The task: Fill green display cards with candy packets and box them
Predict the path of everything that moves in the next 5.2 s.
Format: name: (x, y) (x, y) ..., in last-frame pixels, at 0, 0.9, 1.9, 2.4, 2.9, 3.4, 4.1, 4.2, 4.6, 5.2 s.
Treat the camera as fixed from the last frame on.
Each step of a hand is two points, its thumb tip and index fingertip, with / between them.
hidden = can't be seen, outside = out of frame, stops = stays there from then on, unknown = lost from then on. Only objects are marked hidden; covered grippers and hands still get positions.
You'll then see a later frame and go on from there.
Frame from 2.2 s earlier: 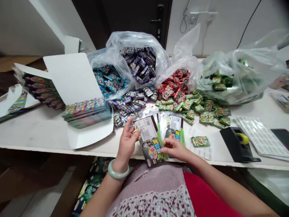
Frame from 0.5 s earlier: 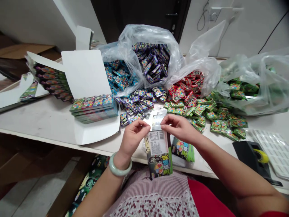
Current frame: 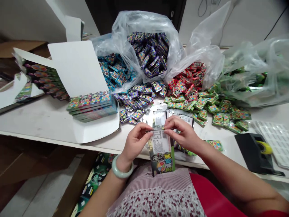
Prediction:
green and black display card sleeve: (162, 151) hidden (172, 146) (166, 147) (167, 148) (147, 126) (161, 131) (160, 133) (155, 129) (154, 126)
green candy packet: hidden hidden hidden hidden hidden hidden (199, 105) (200, 106) (198, 105) (185, 120)
right hand: (165, 132)/(167, 133) (211, 129)/(209, 128) (198, 120)/(199, 121) (166, 123)/(166, 123) (162, 124)/(165, 125) (196, 105)/(194, 104) (199, 110)/(199, 102) (197, 111)/(199, 102) (194, 111)/(197, 100) (189, 129)/(181, 110)

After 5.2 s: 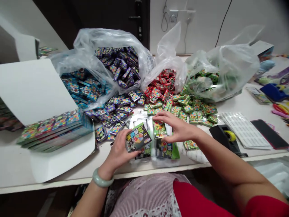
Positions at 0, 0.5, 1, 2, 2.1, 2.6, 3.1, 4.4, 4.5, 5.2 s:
green and black display card sleeve: (133, 140) (132, 147) (130, 146) (127, 143) (125, 146) (131, 147) (130, 151) (114, 154) (115, 154) (108, 155)
green candy packet: (159, 129) (153, 140) hidden hidden hidden hidden hidden hidden hidden hidden
red candy packet: hidden hidden hidden (161, 129) (160, 130) (156, 140) (153, 147) hidden hidden hidden
purple candy packet: hidden hidden hidden hidden hidden hidden hidden (123, 111) (124, 111) (140, 127)
left hand: (138, 149)/(132, 131) (137, 157)/(133, 135) (135, 153)/(129, 135) (133, 151)/(126, 133) (132, 153)/(125, 135) (135, 156)/(130, 137) (135, 162)/(131, 140) (121, 162)/(112, 143) (121, 162)/(113, 143) (118, 161)/(107, 143)
right hand: (165, 137)/(153, 120) (160, 146)/(144, 136) (148, 141)/(140, 130) (155, 121)/(157, 117) (155, 123)/(156, 117) (162, 147)/(147, 133) (160, 152)/(144, 140) (126, 113)/(128, 111) (123, 113)/(127, 109) (142, 129)/(138, 117)

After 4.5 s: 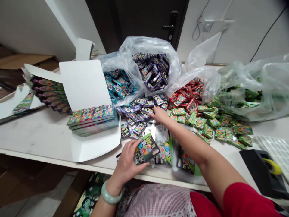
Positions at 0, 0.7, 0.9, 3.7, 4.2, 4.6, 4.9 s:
green and black display card sleeve: (141, 151) (135, 151) (140, 150) hidden hidden hidden (147, 144)
purple candy packet: (149, 112) (164, 130) (164, 133) hidden hidden hidden hidden
bunch of blue candy packets: hidden hidden hidden (118, 96) (117, 93) (118, 99) (130, 107)
right hand: (148, 113)/(152, 110) (165, 133)/(163, 119) (164, 139)/(162, 125) (112, 94)/(112, 93) (107, 90)/(108, 86) (115, 98)/(109, 94) (130, 99)/(123, 100)

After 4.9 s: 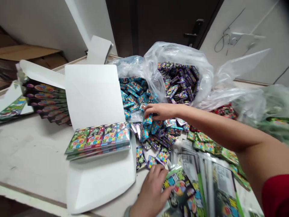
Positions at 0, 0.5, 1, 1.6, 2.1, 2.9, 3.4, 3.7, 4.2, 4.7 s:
green and black display card sleeve: (175, 189) (176, 190) (163, 190) (167, 193) (168, 193) outside (212, 214) outside outside outside
blue candy packet: (147, 119) (203, 163) (220, 187) (192, 168) (196, 178) outside (221, 194) hidden hidden hidden
left hand: (170, 187)/(170, 175) (181, 212)/(178, 179) (171, 202)/(157, 171) (174, 205)/(164, 175) (174, 208)/(165, 175) outside/(200, 202) outside/(201, 195) outside/(198, 198) outside/(195, 205) outside
right hand: (152, 118)/(143, 119) (212, 168)/(204, 165) (230, 187)/(224, 187) (198, 172)/(200, 170) (203, 193)/(195, 164) outside/(223, 214) outside/(219, 191) outside/(225, 215) outside/(228, 207) outside

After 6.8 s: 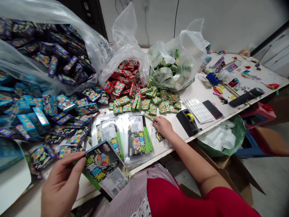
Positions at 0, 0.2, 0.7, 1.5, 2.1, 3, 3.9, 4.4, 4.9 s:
green and black display card sleeve: (107, 171) (106, 170) (109, 175) (104, 178) outside outside hidden hidden hidden
white sticker sheet: (165, 142) (165, 142) (165, 142) (165, 142) (165, 142) (165, 142) (165, 142) (167, 137) (169, 126)
green candy packet: (159, 136) (159, 136) (159, 136) (159, 136) (159, 136) (159, 136) (159, 136) (159, 136) (168, 125)
left hand: (83, 160)/(82, 155) (86, 159)/(83, 155) (93, 159)/(91, 157) (92, 159)/(86, 159) unknown
right hand: (154, 124)/(153, 123) (155, 124)/(154, 125) (108, 147)/(114, 148) (92, 154)/(99, 151) (92, 143)/(98, 142) (108, 141)/(103, 129) (164, 123)/(163, 122) (171, 129)/(170, 126) (178, 118)/(178, 119)

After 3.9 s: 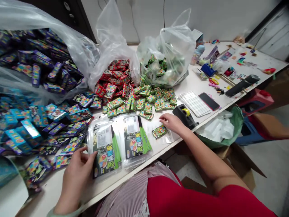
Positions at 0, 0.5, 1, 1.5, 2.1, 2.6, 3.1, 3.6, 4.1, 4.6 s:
white sticker sheet: (166, 136) (163, 136) (163, 125) (160, 112) (149, 126) (146, 129) (144, 137) (145, 138) (145, 140) (143, 134)
green candy packet: (159, 131) (159, 131) (163, 124) (164, 126) hidden hidden hidden hidden hidden hidden
left hand: (97, 152)/(88, 150) (149, 130)/(150, 127) (152, 120)/(150, 114) (150, 109)/(147, 108) (136, 117)/(134, 114) (133, 125)/(133, 126) (131, 126)/(127, 127) (132, 129)/(129, 129) (130, 129)/(129, 132) (132, 132)/(131, 132)
right hand: (160, 122)/(158, 121) (167, 127)/(166, 123) (173, 115)/(173, 116) (173, 108)/(174, 104) (162, 114)/(159, 111) (158, 119)/(159, 120) (155, 121)/(158, 125) (155, 122)/(158, 124) (150, 127)/(154, 129) (152, 129)/(149, 123)

